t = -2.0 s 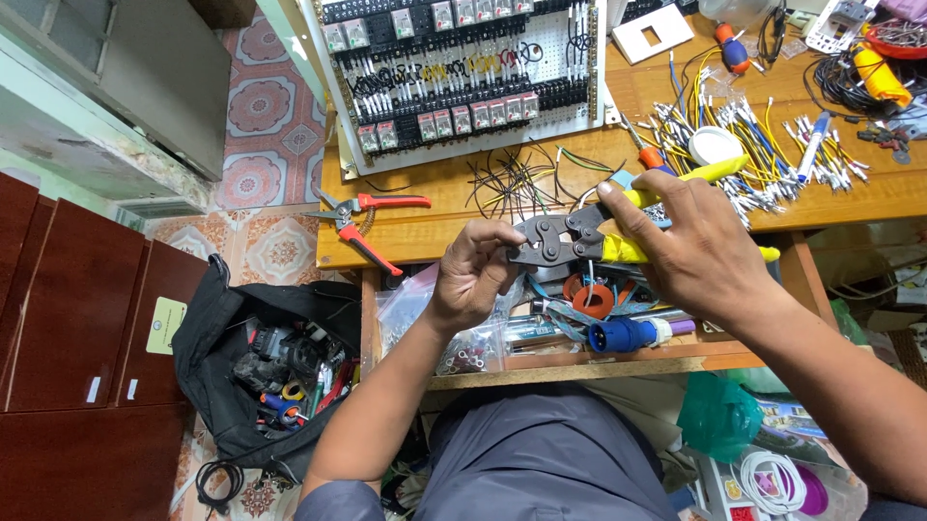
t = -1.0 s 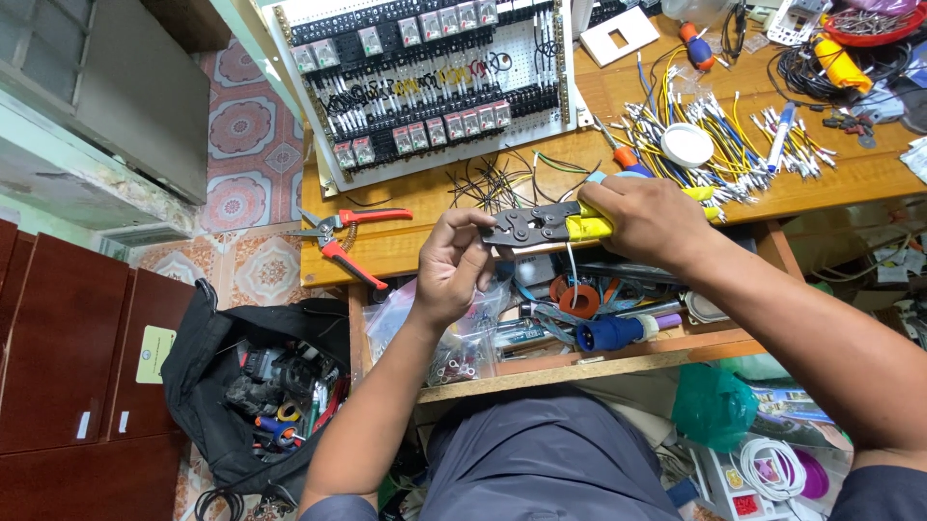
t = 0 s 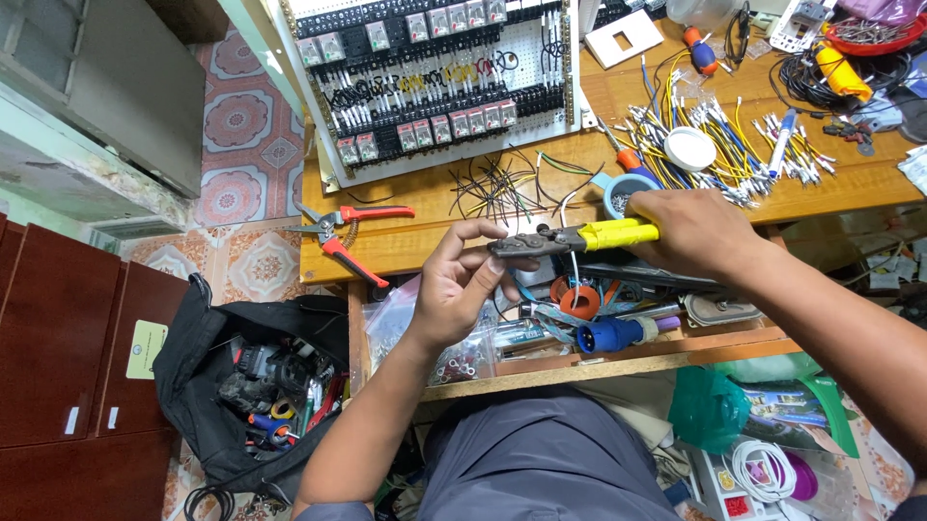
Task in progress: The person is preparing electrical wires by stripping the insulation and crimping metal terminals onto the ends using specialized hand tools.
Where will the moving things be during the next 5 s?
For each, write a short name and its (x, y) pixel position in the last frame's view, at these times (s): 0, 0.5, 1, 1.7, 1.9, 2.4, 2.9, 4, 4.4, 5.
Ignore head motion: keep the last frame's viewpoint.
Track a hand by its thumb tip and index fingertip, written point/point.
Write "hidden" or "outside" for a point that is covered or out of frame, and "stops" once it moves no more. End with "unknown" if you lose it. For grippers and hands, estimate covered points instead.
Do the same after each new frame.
yellow-handled crimping tool: (605, 234) (625, 293) (649, 319) (784, 328) (777, 331) (767, 311) stops
short thin black wire: (495, 294) hidden hidden (467, 286) (440, 303) (476, 292) (530, 306) (515, 311) (519, 315) (518, 267)
white sleeve tubing: (565, 221) (565, 221) (565, 221) (565, 221) (565, 221) (565, 221) (565, 221) (565, 226) (559, 201) (494, 245)
left hand: (501, 258)/(502, 234) (521, 288)/(528, 267) (547, 304)/(560, 290) (464, 258)/(465, 257) (442, 246)/(445, 244) (464, 261)/(460, 255) (520, 289)/(514, 282) (512, 328)/(518, 316) (520, 326)/(521, 318) (526, 267)/(524, 259)
right hand: (638, 246)/(637, 225) (676, 329)/(636, 265) (693, 362)/(651, 294) (798, 373)/(804, 327) (792, 371)/(814, 323) (773, 324)/(789, 291) (556, 321)/(542, 312) (564, 246)/(576, 235) (572, 224)/(579, 225) (527, 257)/(521, 248)

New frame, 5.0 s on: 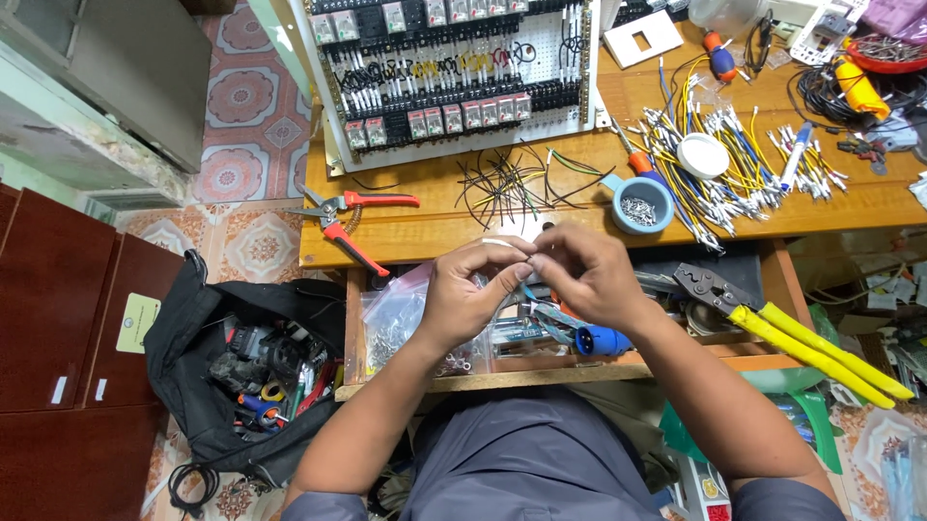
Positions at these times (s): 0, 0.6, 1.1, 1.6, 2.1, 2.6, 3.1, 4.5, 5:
short thin black wire: (524, 266) (512, 230) (496, 229) (496, 236) (504, 245) (516, 271) (514, 288) (498, 242) (499, 243)
white sleeve tubing: (503, 243) (512, 221) (492, 251) (494, 256) (510, 269) (527, 274) (527, 287) (523, 273) (555, 272)
left hand: (533, 267)/(531, 259) (505, 247)/(507, 242) (500, 232)/(506, 224) (498, 237)/(501, 230) (508, 244)/(511, 242) (520, 270)/(524, 275) (511, 300)/(512, 308) (495, 230)/(505, 233) (497, 232)/(505, 231)
right hand: (534, 257)/(528, 247) (524, 210)/(509, 210) (516, 223)/(508, 219) (517, 230)/(508, 225) (522, 242)/(517, 235) (524, 267)/(528, 270) (545, 279)/(542, 286) (538, 239)/(529, 228) (556, 241)/(550, 236)

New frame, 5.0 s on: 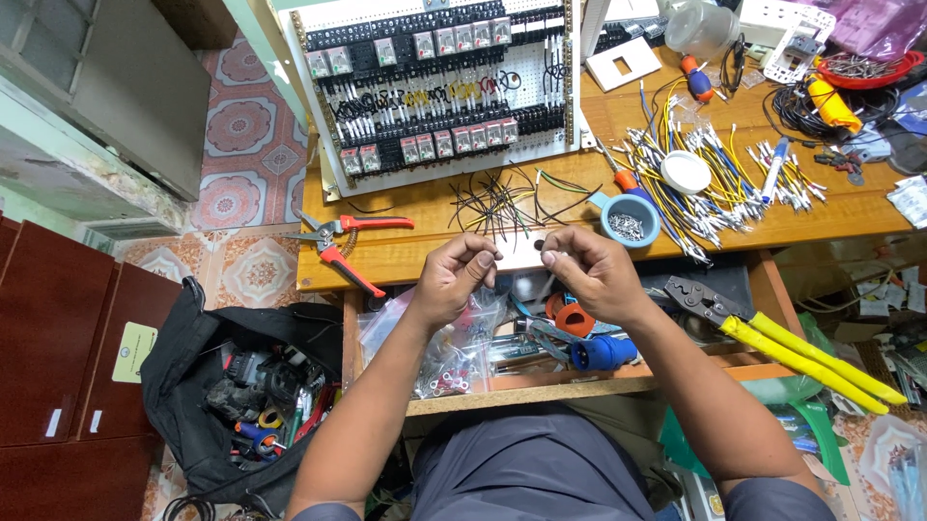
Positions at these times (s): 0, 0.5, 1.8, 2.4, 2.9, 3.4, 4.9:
white sleeve tubing: (547, 287) (579, 294) (670, 225) (660, 211) stops
right hand: (548, 257)/(542, 252) (582, 269)/(579, 262) (668, 190)/(670, 187) (551, 243)/(539, 237) (507, 240)/(504, 238) (507, 243)/(501, 238) (509, 250)/(505, 238)

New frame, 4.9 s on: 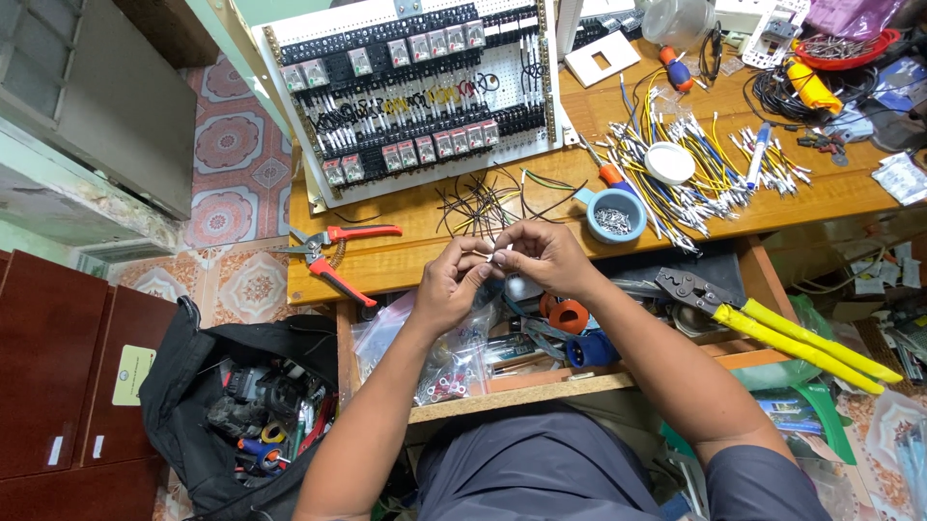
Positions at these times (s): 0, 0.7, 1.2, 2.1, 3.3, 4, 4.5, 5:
right hand: (494, 253)/(490, 242) (517, 225)/(510, 226) (497, 247)/(492, 247) (497, 248)/(496, 248) (596, 440)/(533, 480) (359, 353)/(338, 292) (325, 302)/(317, 232) (305, 283)/(288, 233)

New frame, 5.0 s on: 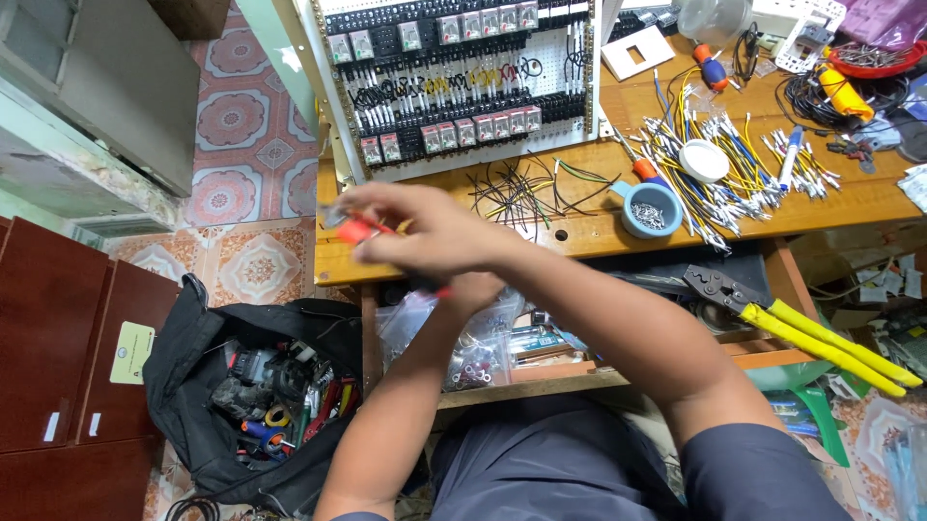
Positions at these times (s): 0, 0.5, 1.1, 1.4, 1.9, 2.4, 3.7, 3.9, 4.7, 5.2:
red-handled wire cutters: (371, 234) (561, 226) (541, 253) (540, 255) (543, 256) (545, 258) (543, 266) (546, 267) stops
short thin black wire: hidden (491, 225) (495, 229) (497, 234) (500, 232) (502, 235) stops
left hand: (516, 247)/(507, 233) (488, 220)/(501, 221) (504, 227)/(508, 224) (509, 233)/(514, 234) stops
right hand: (360, 254)/(340, 203) (541, 240)/(530, 174) (529, 276)/(521, 221) (531, 277)/(522, 224) (533, 275)/(525, 224) (535, 279)/(525, 226) (532, 287)/(520, 225) (541, 289)/(521, 224) stops

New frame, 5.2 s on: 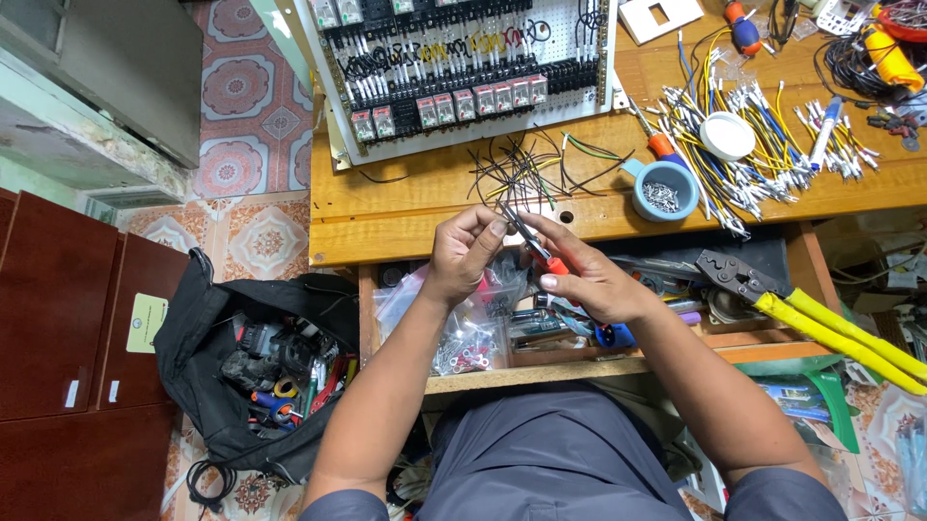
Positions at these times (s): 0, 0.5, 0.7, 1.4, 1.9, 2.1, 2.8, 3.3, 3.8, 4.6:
red-handled wire cutters: (547, 258) (548, 263) (548, 255) (394, 228) (362, 213) (357, 224) (365, 212) (365, 222) stops
short thin black wire: (504, 219) (503, 221) (503, 228) hidden hidden hidden hidden (525, 225) (523, 216) (523, 216)
left hand: (503, 222)/(510, 233) (503, 220)/(512, 231) (501, 228)/(511, 233) (525, 264)/(527, 266) (495, 275)/(499, 269) (488, 274)/(490, 266) (529, 256)/(523, 242) (522, 226)/(528, 223) (516, 217)/(528, 209) (518, 216)/(528, 211)
right hand: (540, 279)/(519, 207) (545, 278)/(521, 213) (561, 267)/(532, 209) (390, 252)/(352, 197) (361, 239)/(344, 197) (355, 257)/(338, 210) (360, 262)/(336, 201) (663, 191)/(665, 184) (661, 198)/(660, 189) (675, 176)/(666, 171)

